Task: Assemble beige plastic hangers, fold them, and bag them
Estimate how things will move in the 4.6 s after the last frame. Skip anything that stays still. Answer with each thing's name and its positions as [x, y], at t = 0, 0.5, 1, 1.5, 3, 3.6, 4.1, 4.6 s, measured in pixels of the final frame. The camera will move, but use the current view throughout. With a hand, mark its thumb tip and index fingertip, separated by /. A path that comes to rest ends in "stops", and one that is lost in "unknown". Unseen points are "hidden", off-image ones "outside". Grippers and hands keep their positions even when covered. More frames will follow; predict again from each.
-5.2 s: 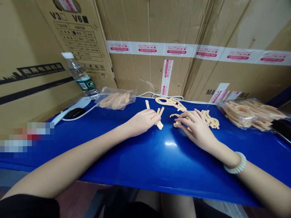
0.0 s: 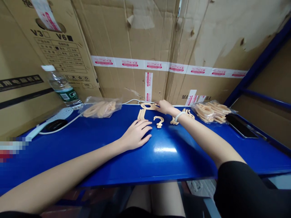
beige folding hanger: [150, 105] [152, 104] [164, 122] [160, 129] [158, 131] [150, 146] [148, 144] [148, 143]
thin beige hanger extension: hidden hidden hidden hidden [180, 121] [176, 128] [173, 128] [174, 131]
left hand: [151, 135]/[153, 130] [150, 134]/[152, 132] [149, 122]/[149, 118] [155, 133]/[155, 132] [154, 132]/[151, 142] [160, 138]/[159, 137] [159, 135]/[157, 142] [158, 134]/[154, 141]
right hand: [154, 109]/[155, 105] [155, 106]/[155, 101] [173, 119]/[171, 112] [168, 130]/[165, 120] [167, 130]/[171, 128] [163, 134]/[163, 133] [163, 132]/[160, 136] [165, 131]/[160, 136]

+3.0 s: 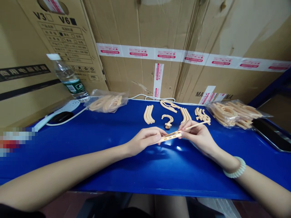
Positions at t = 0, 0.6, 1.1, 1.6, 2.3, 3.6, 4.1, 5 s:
beige folding hanger: [169, 137] [158, 156] [156, 152] [156, 150] [156, 150] [157, 138] [159, 136] [159, 129]
thin beige hanger extension: [196, 125] [190, 133] [187, 133] [188, 137] [192, 135] [204, 115] hidden hidden
left hand: [163, 135]/[159, 147] [170, 143]/[168, 141] [168, 139]/[165, 146] [167, 137]/[161, 145] [169, 138]/[163, 147] [163, 126]/[167, 123] [157, 115]/[162, 120] [163, 124]/[164, 133]
right hand: [179, 134]/[184, 132] [173, 139]/[173, 137] [174, 136]/[170, 141] [176, 135]/[169, 141] [176, 134]/[171, 141] [202, 112]/[202, 110] [169, 152]/[166, 153] [171, 137]/[175, 139]

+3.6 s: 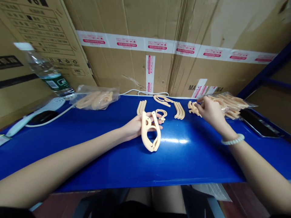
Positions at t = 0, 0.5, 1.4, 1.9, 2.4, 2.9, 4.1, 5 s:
beige folding hanger: [151, 132] [152, 130] [152, 123] [151, 124] [150, 125] [150, 126] stops
curved beige hanger arm: hidden hidden [180, 121] [181, 119] [197, 106] [184, 110] stops
left hand: [156, 119]/[160, 117] [149, 109]/[155, 114] [156, 117]/[157, 127] [155, 117]/[153, 124] [152, 117]/[150, 123] [153, 118]/[151, 124] [153, 118]/[151, 124] [154, 128]/[155, 126]
right hand: [195, 104]/[195, 103] [162, 145]/[159, 146] [164, 131]/[168, 132] [169, 130]/[169, 136] [185, 113]/[182, 113] [187, 115]/[182, 117] [190, 115]/[184, 119] [167, 134]/[158, 132]

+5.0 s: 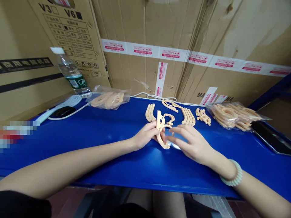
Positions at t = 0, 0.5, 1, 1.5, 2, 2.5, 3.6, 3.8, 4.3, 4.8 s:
beige folding hanger: [161, 131] [162, 128] [165, 125] [163, 136] [162, 139] [152, 134] [155, 132] [151, 129] [154, 129] [154, 125]
thin beige hanger extension: hidden hidden [185, 121] [184, 141] [180, 138] [203, 116] hidden hidden hidden hidden
left hand: [163, 132]/[163, 130] [166, 126]/[166, 126] [164, 127]/[167, 128] [164, 133]/[165, 131] [165, 136]/[160, 140] [160, 123]/[160, 130] [158, 118]/[156, 118] [156, 116]/[154, 116] [153, 117]/[147, 104] [164, 136]/[163, 136]
right hand: [176, 140]/[167, 137] [173, 142]/[170, 140] [184, 127]/[182, 122] [175, 134]/[171, 138] [173, 137]/[178, 147] [201, 114]/[197, 115] [176, 133]/[169, 125] [161, 142]/[158, 136] [163, 144]/[163, 140] [166, 142]/[166, 136]

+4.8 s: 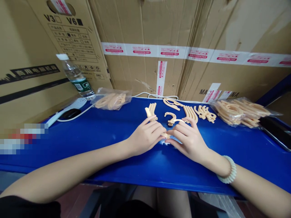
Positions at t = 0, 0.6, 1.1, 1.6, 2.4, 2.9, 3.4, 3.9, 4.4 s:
beige folding hanger: [154, 124] [147, 123] [142, 108] [144, 109] [148, 110] [146, 112] stops
beige folding hanger: [172, 104] [172, 104] [172, 104] [172, 104] [172, 104] [172, 104] [172, 102] [179, 98] [181, 128]
beige hanger hook: [176, 123] [170, 136] [174, 121] [171, 117] [169, 114] stops
left hand: [165, 135]/[164, 135] [161, 134]/[161, 138] [146, 114]/[150, 117] unknown
right hand: [167, 140]/[167, 135] [165, 141]/[166, 138] [173, 124]/[172, 122] [172, 120]/[171, 119] [169, 120]/[165, 116] [184, 108]/[181, 105] [174, 108]/[176, 104] [185, 98]/[183, 95] [191, 119]/[187, 113]

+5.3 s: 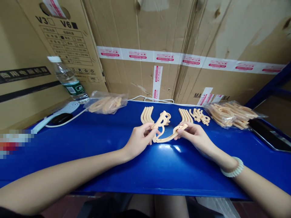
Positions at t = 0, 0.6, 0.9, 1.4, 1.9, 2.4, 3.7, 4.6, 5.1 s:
beige folding hanger: [167, 132] [166, 133] [166, 133] [160, 140] [156, 152] [156, 156] [154, 151] [154, 135] [155, 137]
thin beige hanger extension: hidden hidden [188, 106] [191, 121] [188, 132] [189, 142] [204, 147] [209, 114] [205, 115]
left hand: [158, 128]/[158, 130] [156, 128]/[156, 132] [156, 129]/[157, 135] [165, 135]/[164, 143] [167, 139]/[167, 141] [166, 140]/[163, 146] [166, 137]/[163, 145] [158, 121]/[162, 121] [158, 119]/[163, 121]
right hand: [176, 130]/[176, 131] [180, 127]/[179, 127] [186, 121]/[187, 122] [174, 134]/[178, 131] [171, 137]/[171, 138] [175, 140]/[169, 143] [183, 136]/[174, 139] [210, 116]/[206, 115] [202, 114]/[200, 110]

